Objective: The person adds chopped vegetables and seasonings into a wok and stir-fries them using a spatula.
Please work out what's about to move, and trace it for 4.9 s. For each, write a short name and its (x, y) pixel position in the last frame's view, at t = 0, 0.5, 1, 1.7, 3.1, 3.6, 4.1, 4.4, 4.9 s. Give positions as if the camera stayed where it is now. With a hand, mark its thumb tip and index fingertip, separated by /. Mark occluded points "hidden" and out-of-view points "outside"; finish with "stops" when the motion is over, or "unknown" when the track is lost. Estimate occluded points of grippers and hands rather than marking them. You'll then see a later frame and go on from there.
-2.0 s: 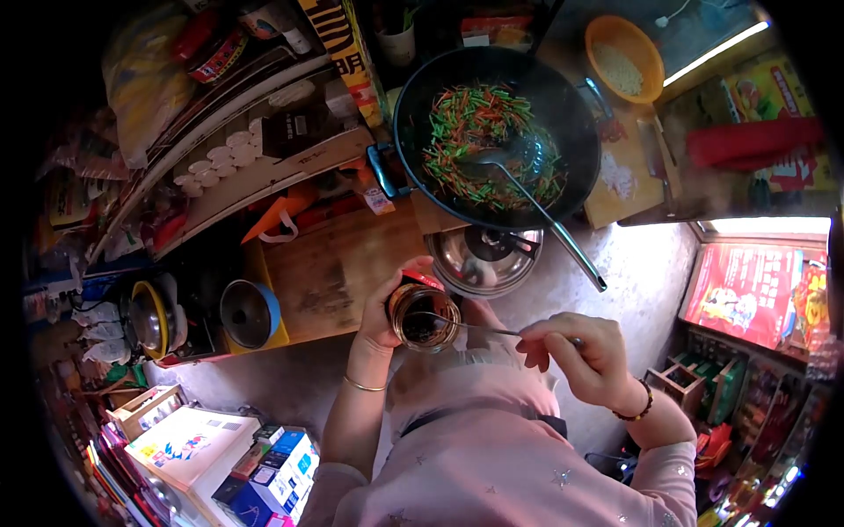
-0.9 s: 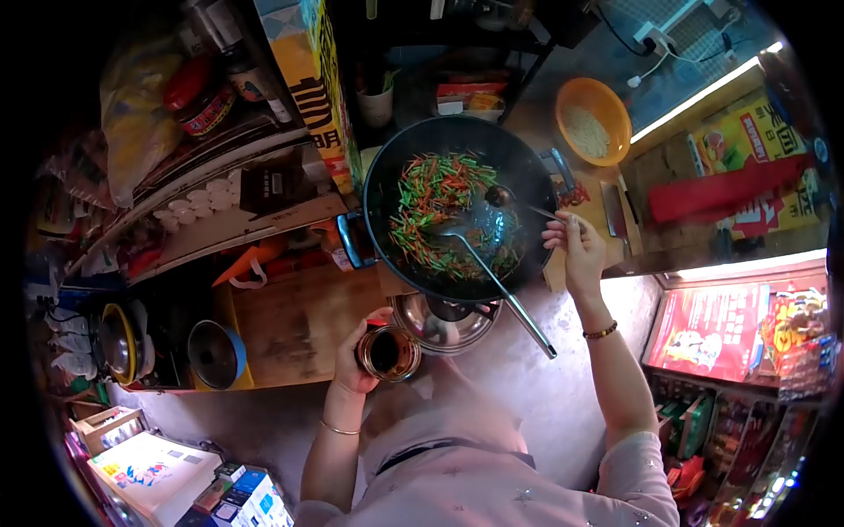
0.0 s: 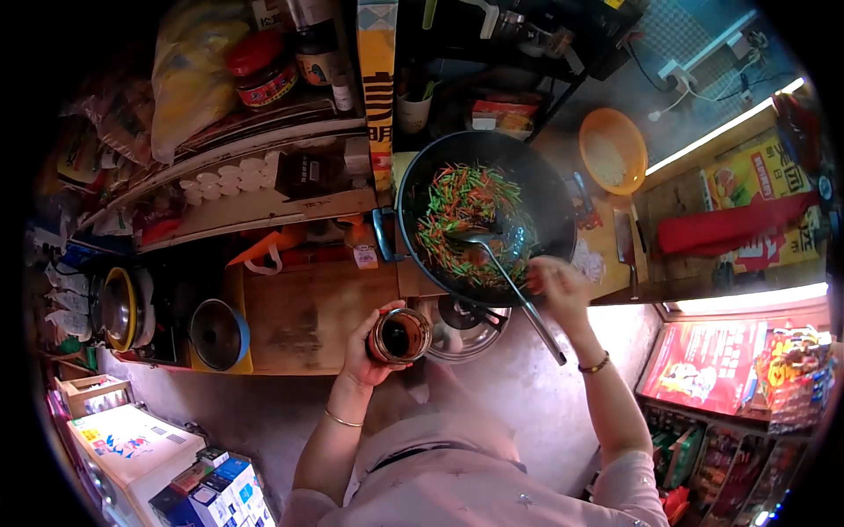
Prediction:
glass sauce jar with red label: (397, 336) (383, 363) (381, 364) hidden hidden hidden hidden hidden hidden
long metal spatula: (510, 283) (510, 283) (510, 283) (510, 283) (510, 283) (509, 290) (557, 292) (515, 226) (531, 250)
green and red vegetable strips: (470, 219) (470, 219) (470, 219) (470, 219) (470, 219) (470, 219) (469, 237) (469, 225) (471, 233)
left hand: (375, 311)/(405, 303) (365, 329)/(398, 324) (356, 329)/(389, 335) (65, 254)/(80, 175) unknown
right hand: (544, 267)/(536, 264) (429, 343)/(421, 298) (386, 419)/(368, 339) unknown

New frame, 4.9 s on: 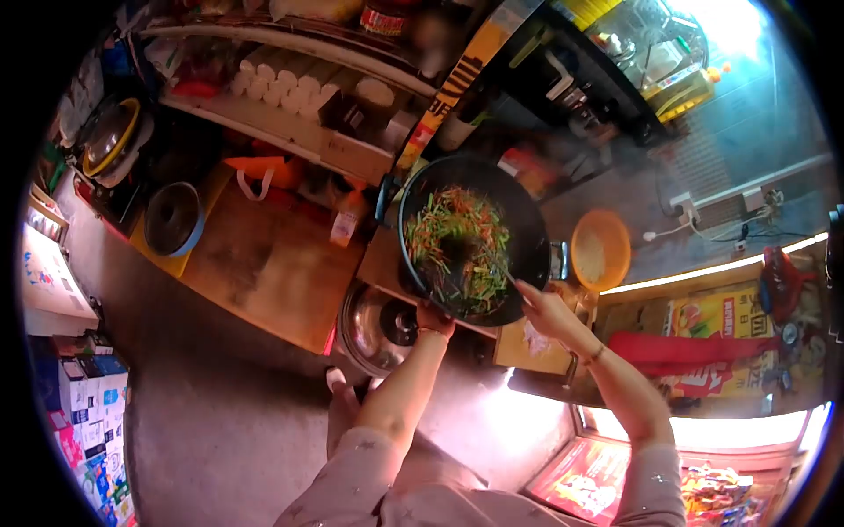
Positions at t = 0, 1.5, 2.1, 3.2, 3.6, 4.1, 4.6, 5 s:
long metal spoon: hidden hidden (409, 294) (305, 359) (315, 356) (297, 352) (328, 334) (333, 339)
long metal spatula: (506, 275) (538, 278) (528, 323) (528, 299) (549, 272) (545, 250) (548, 289) (527, 243)
green and red vegetable strips: (456, 244) (486, 247) (489, 250) (481, 252) (471, 248) (453, 246) (493, 260) (474, 239)
left hand: (427, 293)/(435, 292) (443, 276)/(439, 274) (391, 306)/(391, 305) (308, 387)/(319, 389) (314, 388)/(324, 390) (300, 387)/(312, 388) (322, 369)/(334, 372) (330, 374)/(342, 377)
right hand: (529, 308)/(519, 284) (563, 309)/(547, 287) (561, 345)/(545, 326) (558, 329)/(544, 305) (580, 306)/(562, 285) (548, 265)/(540, 250) (591, 316)/(572, 300) (544, 277)/(537, 254)

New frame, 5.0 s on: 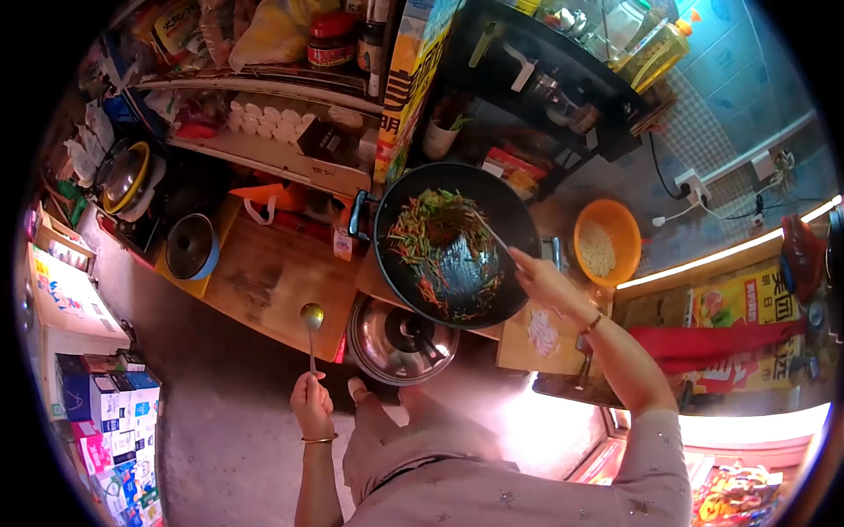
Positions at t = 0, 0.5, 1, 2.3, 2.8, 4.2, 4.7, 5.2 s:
long metal spoon: (313, 343) (322, 343) (343, 339) (345, 337) (345, 338) (367, 332) (507, 308) (593, 269)
long metal spatula: (498, 241) (501, 314) (514, 297) (504, 291) (538, 296) (491, 248) (488, 307) (495, 309)
left hand: (310, 374)/(321, 376) (319, 375)/(329, 379) (334, 370)/(344, 375) (339, 369)/(350, 375) (337, 370)/(347, 377) (352, 365)/(349, 357) (487, 334)/(491, 335) (588, 276)/(591, 279)
right hand: (518, 275)/(510, 252) (538, 336)/(520, 319) (553, 325)/(531, 301) (530, 317)/(516, 292) (580, 318)/(556, 301) (511, 278)/(499, 254) (523, 337)/(522, 318) (585, 407)/(582, 400)

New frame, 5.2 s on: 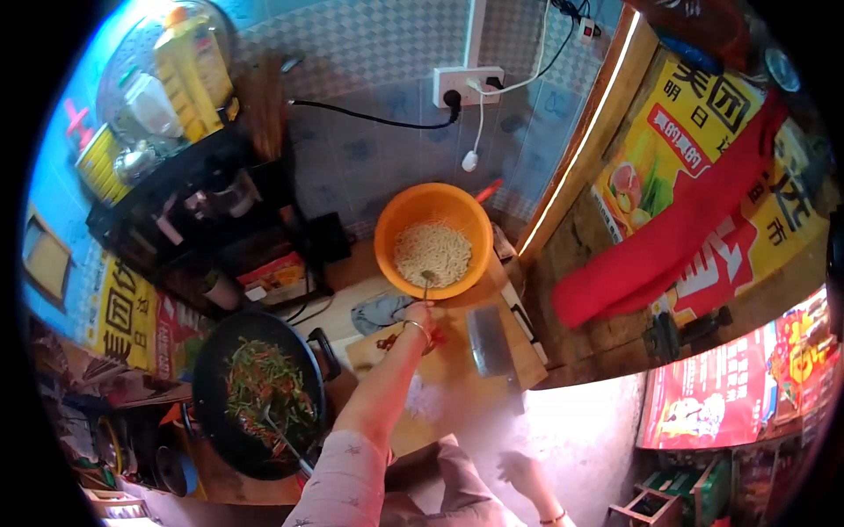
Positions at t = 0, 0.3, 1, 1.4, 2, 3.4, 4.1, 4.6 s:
long metal spoon: (426, 291) (423, 293) (378, 344) (378, 344) (378, 344) (378, 344) hidden hidden
long metal spatula: (291, 448) (291, 448) (287, 470) (248, 401) (265, 407) (249, 408) (270, 424) (271, 383)
green and red vegetable strips: (268, 391) (268, 391) (251, 407) (260, 386) (263, 396) (256, 397) (251, 409) (252, 394)
left hand: (425, 303)/(432, 304) (423, 294)/(417, 301) outside outside outside outside outside outside
right hand: (502, 464)/(498, 454) (487, 443)/(485, 426) (304, 485)/(296, 472) (268, 429)/(255, 411) (284, 428)/(269, 412) (268, 433)/(256, 416) (293, 447)/(284, 434) (273, 398)/(267, 385)

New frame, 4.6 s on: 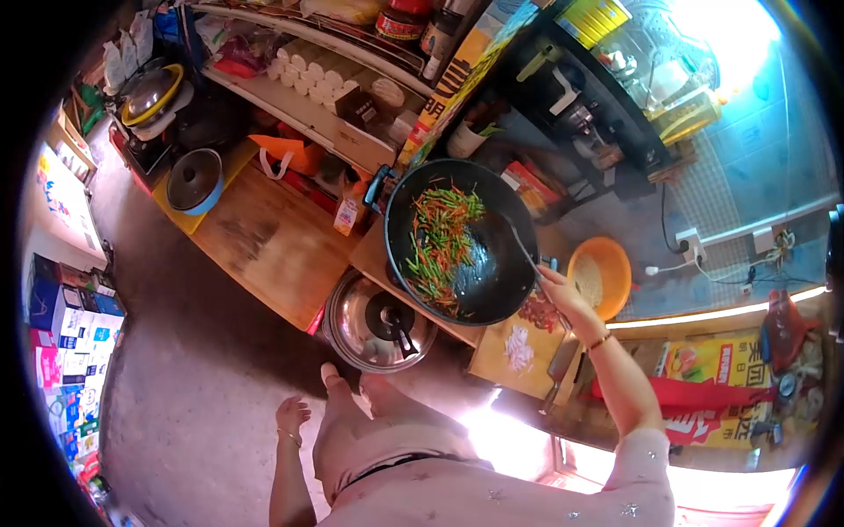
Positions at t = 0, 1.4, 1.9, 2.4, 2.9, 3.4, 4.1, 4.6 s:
long metal spatula: (530, 261) (500, 297) (421, 321) (421, 315) (428, 312) (334, 256) (268, 229) (273, 209)
blue steel-lined bowl: (195, 183) (195, 183) (195, 184) (249, 225) (270, 228) stops
glass lid with black knob: (193, 178) (193, 178) (193, 177) (244, 213) (266, 214) (200, 184) (220, 179) (220, 179)
left hand: (296, 400)/(300, 399) (212, 303)/(214, 307) (189, 209)/(182, 214) (228, 247)/(225, 244) (273, 229)/(273, 212) (201, 188)/(202, 185) (234, 219)/(236, 215) (242, 224)/(247, 209)
right hand: (540, 275)/(532, 261) (504, 342)/(505, 333) (397, 344)/(398, 354) (388, 334)/(386, 347) (396, 336)/(396, 343) (296, 276)/(305, 280) (264, 236)/(264, 238) (274, 212)/(273, 214)

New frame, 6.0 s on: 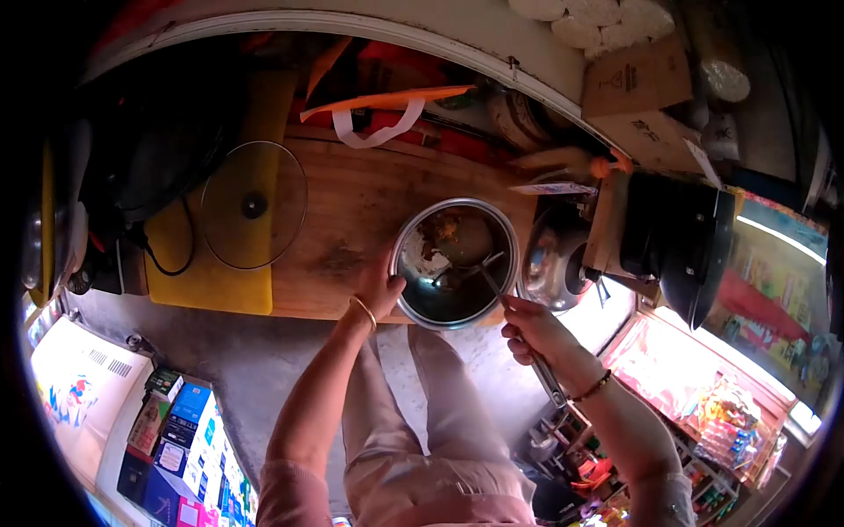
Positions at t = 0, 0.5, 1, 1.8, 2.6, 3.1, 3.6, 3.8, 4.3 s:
long metal spatula: (504, 302) (474, 296) (476, 308) (716, 352) (709, 310) (707, 318) (710, 290) (706, 299) (702, 312)
glass lid with black knob: (253, 206) (253, 206) (253, 206) (250, 213) (243, 184) (246, 198) (251, 171) (269, 188) (388, 291)
scoop of brown cooked meat: hidden (441, 226) (449, 230) (747, 277) (703, 252) hidden hidden hidden hidden
left hand: (396, 279)/(400, 240) (402, 283)/(398, 241) (413, 278)/(403, 243) (281, 229)/(264, 210) (232, 213)/(241, 192) (247, 188)/(252, 171) (246, 187)/(240, 164) (246, 211)/(267, 175) (371, 287)/(364, 267)
right hand: (505, 312)/(497, 299) (478, 318)/(477, 291) (484, 334)/(479, 309) (708, 376)/(717, 348) (707, 347)/(713, 316) (709, 348)/(712, 318) (712, 324)/(713, 297) (707, 329)/(708, 300) (705, 345)/(707, 316)

